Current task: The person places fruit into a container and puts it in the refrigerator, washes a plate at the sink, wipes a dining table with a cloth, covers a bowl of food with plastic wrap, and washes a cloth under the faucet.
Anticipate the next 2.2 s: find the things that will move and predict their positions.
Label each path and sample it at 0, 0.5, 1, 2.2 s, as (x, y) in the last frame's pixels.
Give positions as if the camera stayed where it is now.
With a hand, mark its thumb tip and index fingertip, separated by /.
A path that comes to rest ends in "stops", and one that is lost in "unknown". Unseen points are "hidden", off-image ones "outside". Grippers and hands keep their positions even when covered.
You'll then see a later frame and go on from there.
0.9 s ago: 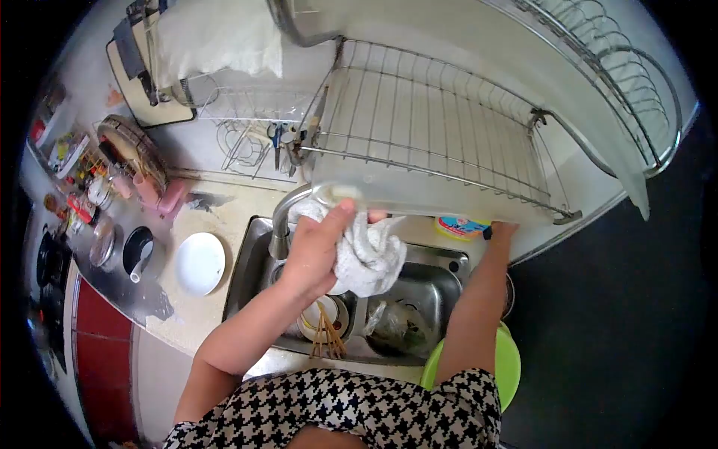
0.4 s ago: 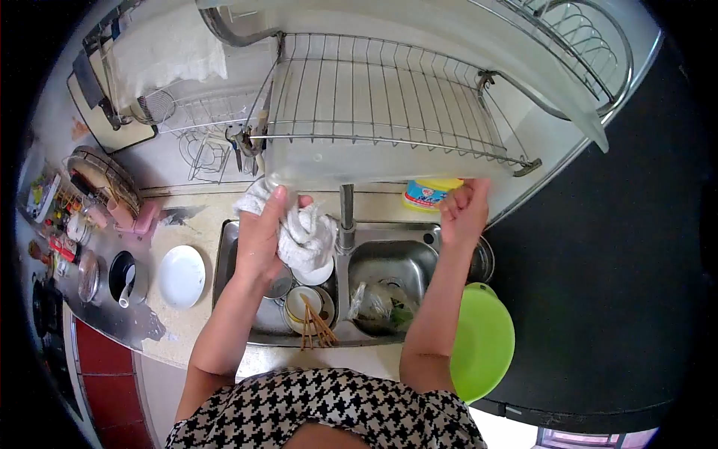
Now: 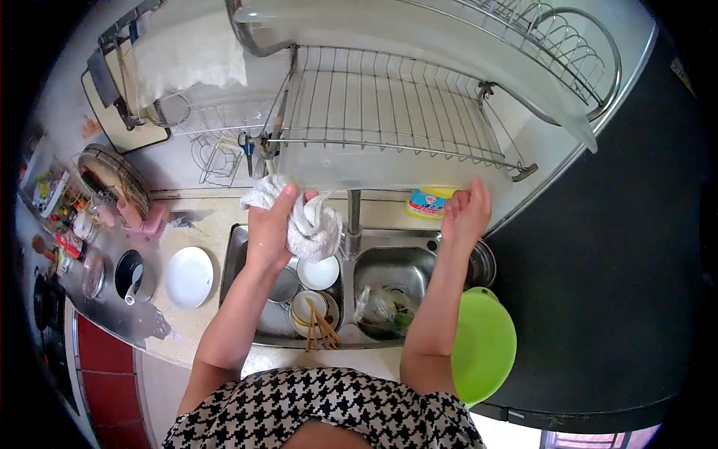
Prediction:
white cloth: (310, 224) (309, 203) (285, 247) hidden
left hand: (293, 187)/(297, 185) (290, 167)/(296, 169) (273, 220)/(279, 209) (228, 285)/(249, 290)
right hand: (478, 178)/(475, 189) (473, 175)/(467, 186) (452, 192)/(435, 195) (300, 255)/(314, 255)

